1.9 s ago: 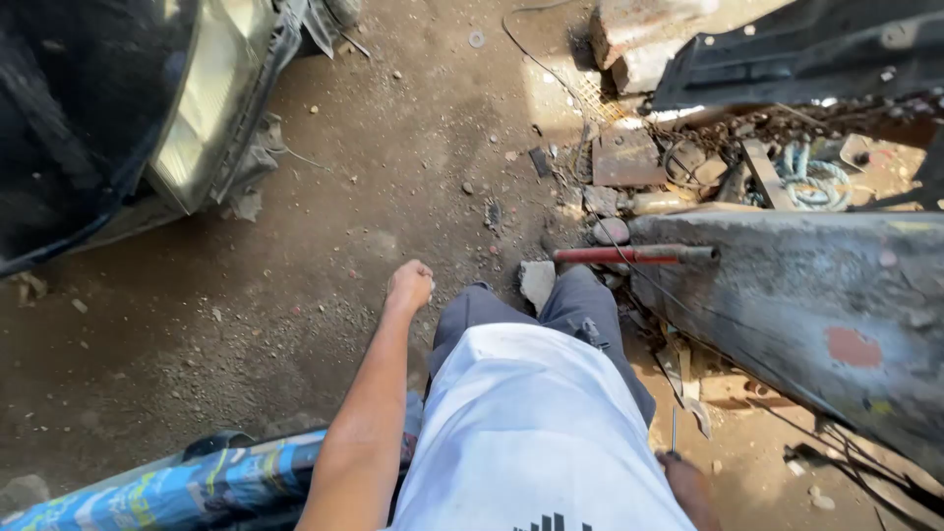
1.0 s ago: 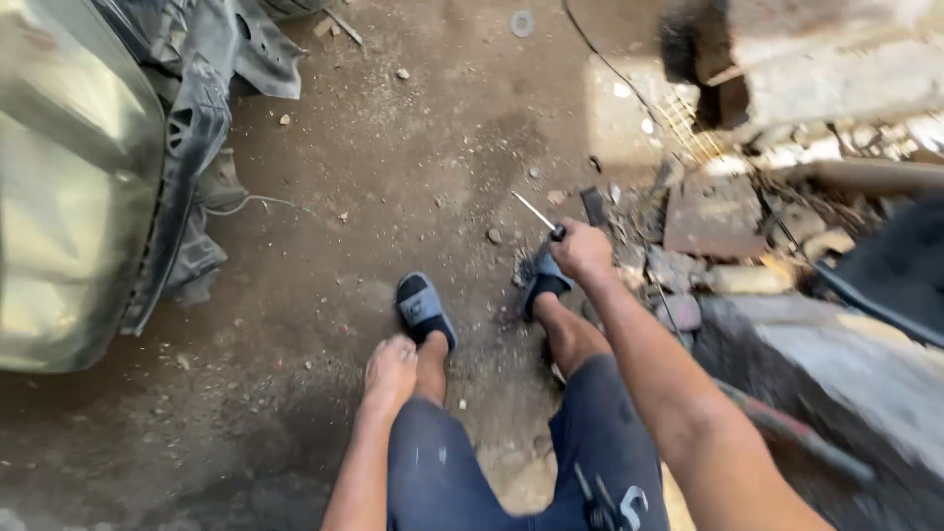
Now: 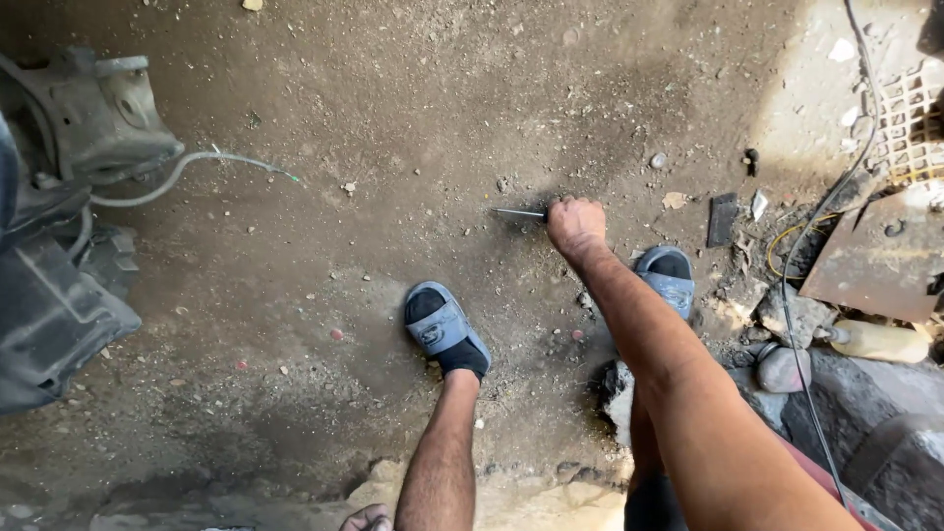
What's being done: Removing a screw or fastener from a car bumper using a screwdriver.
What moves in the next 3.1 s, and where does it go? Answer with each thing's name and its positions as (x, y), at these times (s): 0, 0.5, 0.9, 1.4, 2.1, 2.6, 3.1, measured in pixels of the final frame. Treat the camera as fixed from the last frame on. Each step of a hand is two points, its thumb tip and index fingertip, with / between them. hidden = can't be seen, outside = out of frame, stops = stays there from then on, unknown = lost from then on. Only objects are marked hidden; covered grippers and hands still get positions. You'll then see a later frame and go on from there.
black and orange screwdriver: (541, 217) (524, 254) (591, 478) outside outside outside outside
right hand: (560, 214)/(562, 215) (526, 271)/(538, 270) (608, 523)/(608, 497) outside outside outside outside

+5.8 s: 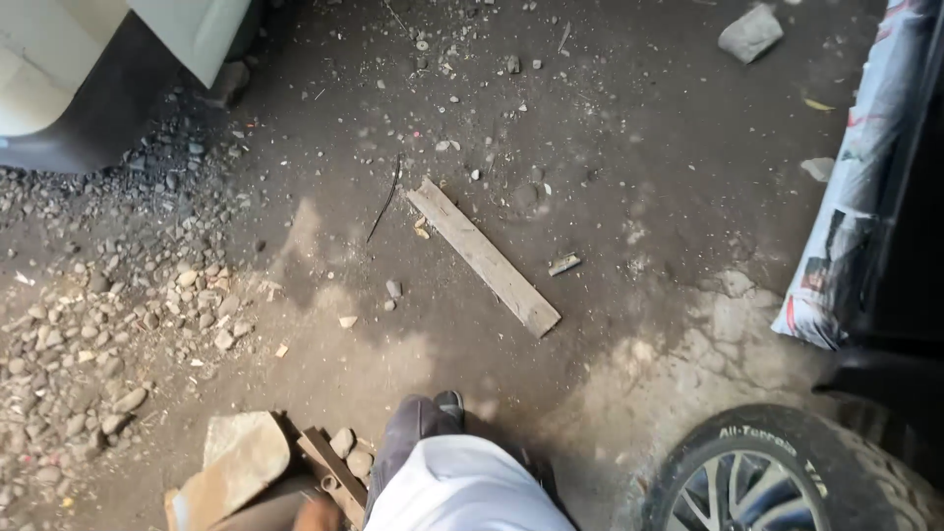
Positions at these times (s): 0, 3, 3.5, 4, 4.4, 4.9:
right hand: (625, 489)/(630, 505) outside outside outside outside outside

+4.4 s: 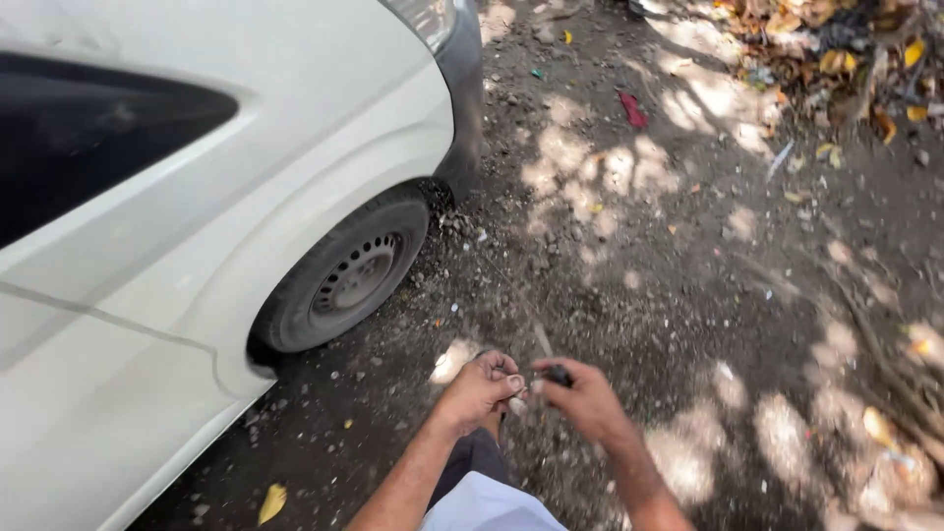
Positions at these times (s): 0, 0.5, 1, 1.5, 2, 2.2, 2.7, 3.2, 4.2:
black and orange screwdriver: (553, 364) (546, 200) (517, 153) (488, 143) (485, 143) (482, 137) stops
thin metal wire: hidden (519, 188) hidden hidden hidden hidden (494, 179) stops
left hand: (516, 379)/(513, 372) (519, 215)/(523, 217) (491, 191)/(495, 190) (470, 149)/(472, 148) (466, 155)/(471, 157) (465, 147)/(471, 149) (462, 150)/(464, 152) (461, 153)/(462, 154) (462, 146)/(463, 144)
right hand: (542, 387)/(537, 373) (535, 215)/(535, 216) (506, 161)/(507, 165) (477, 147)/(478, 151) (486, 145)/(480, 137) (481, 138)/(474, 131) stops

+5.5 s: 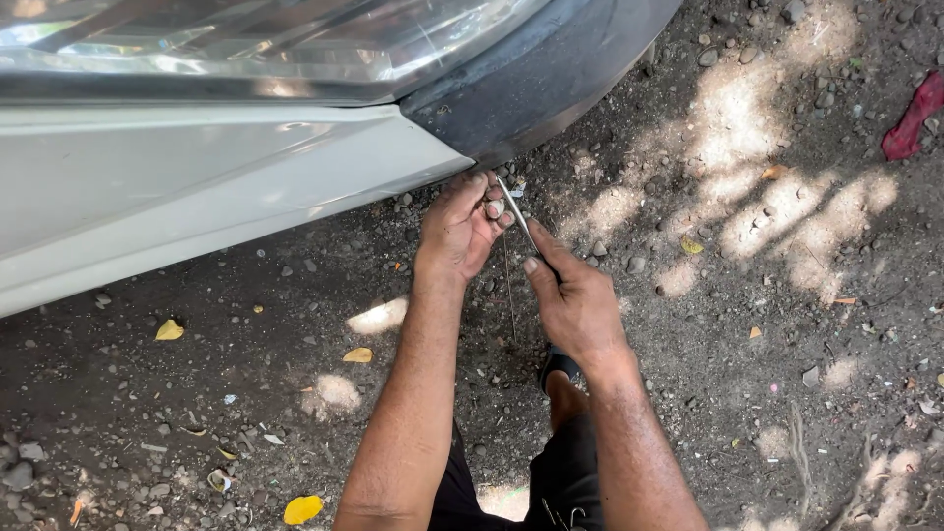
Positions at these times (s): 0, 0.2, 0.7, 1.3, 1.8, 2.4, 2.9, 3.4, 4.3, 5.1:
black and orange screwdriver: (534, 248) (526, 240) (513, 218) (518, 244) (515, 249) (523, 244) (530, 247) (525, 271) (560, 268) (578, 310)
thin metal wire: (509, 283) (510, 288) (510, 284) (498, 295) (496, 300) (496, 300) (503, 309) (507, 310) (515, 313) (534, 331)
left hand: (480, 179)/(488, 181) (488, 190)/(494, 188) (484, 177)/(491, 164) (498, 195)/(502, 179) (494, 187)/(504, 172) (491, 188)/(497, 180) (498, 211)/(507, 199) (493, 205)/(512, 190) (484, 213)/(498, 203) (494, 223)/(500, 217)
right hand: (527, 266)/(532, 228) (517, 255)/(521, 216) (506, 245)/(511, 205) (518, 244)/(503, 216) (522, 248)/(502, 216) (525, 280)/(534, 238) (549, 263)/(527, 238) (533, 305)/(533, 253) (571, 303)/(568, 260) (590, 339)/(586, 298)

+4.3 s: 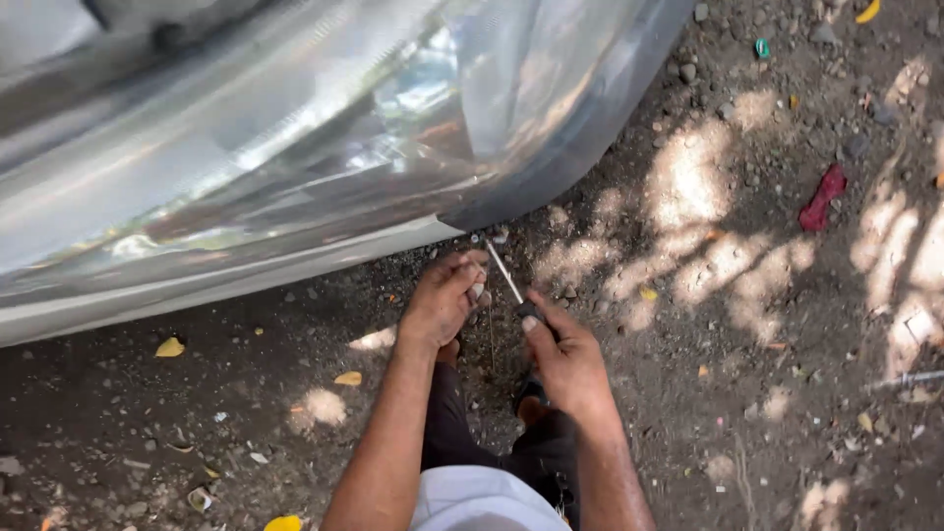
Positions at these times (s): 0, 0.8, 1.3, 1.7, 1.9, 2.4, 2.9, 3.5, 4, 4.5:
black and orange screwdriver: (522, 302) (536, 333) (528, 327) (523, 323) (525, 320) (525, 322) (532, 327) (528, 329) stops
thin metal wire: (491, 333) (505, 348) (504, 340) stops
left hand: (473, 261)/(483, 253) (479, 266)/(483, 263) (481, 261)/(484, 261) (483, 256)/(490, 256) (483, 254)/(489, 254) (481, 253)/(487, 256) (492, 266)/(499, 265) stops
right hand: (528, 326)/(528, 297) (543, 354)/(542, 325) (532, 347)/(534, 320) (534, 338)/(526, 318) (533, 336)/(527, 316) (524, 340)/(532, 313) (530, 346)/(536, 320) (529, 349)/(535, 322) (534, 348)/(531, 326) (524, 351)/(530, 324)

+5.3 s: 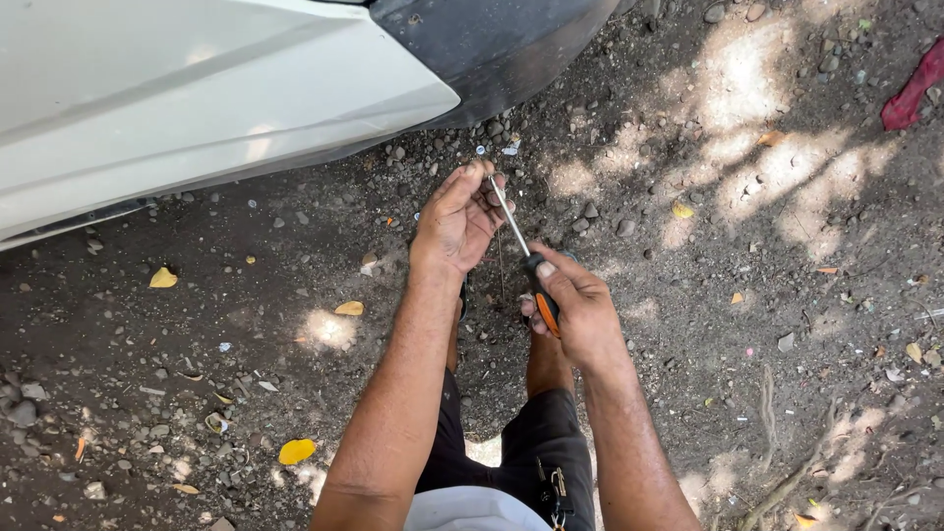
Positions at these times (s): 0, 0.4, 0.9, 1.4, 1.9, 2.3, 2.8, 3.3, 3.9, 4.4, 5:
black and orange screwdriver: (528, 255) (523, 256) (525, 257) (525, 253) (522, 250) (534, 253) (533, 243) (532, 266) (567, 262) (546, 224) (567, 288)
thin metal wire: (500, 263) (499, 267) (499, 272) (500, 272) (500, 263) (499, 255) (496, 260) hidden hidden (485, 186) (481, 208)
left hand: (473, 169)/(487, 170) (464, 164)/(482, 170) (468, 169)/(483, 174) (470, 168)/(482, 171) (477, 163)/(487, 169) (476, 167)/(492, 169) (479, 168)/(490, 170) (468, 172)/(485, 177) (472, 178)/(489, 183) (505, 224)/(516, 222) (506, 263)/(519, 280)
right hand: (544, 266)/(533, 248) (534, 271)/(527, 251) (536, 269)/(529, 251) (527, 271)/(533, 238) (524, 266)/(528, 233) (550, 264)/(537, 243) (532, 275)/(537, 240) (536, 283)/(532, 254) (530, 287)/(544, 260) (525, 247)/(529, 243) (537, 295)/(541, 276)

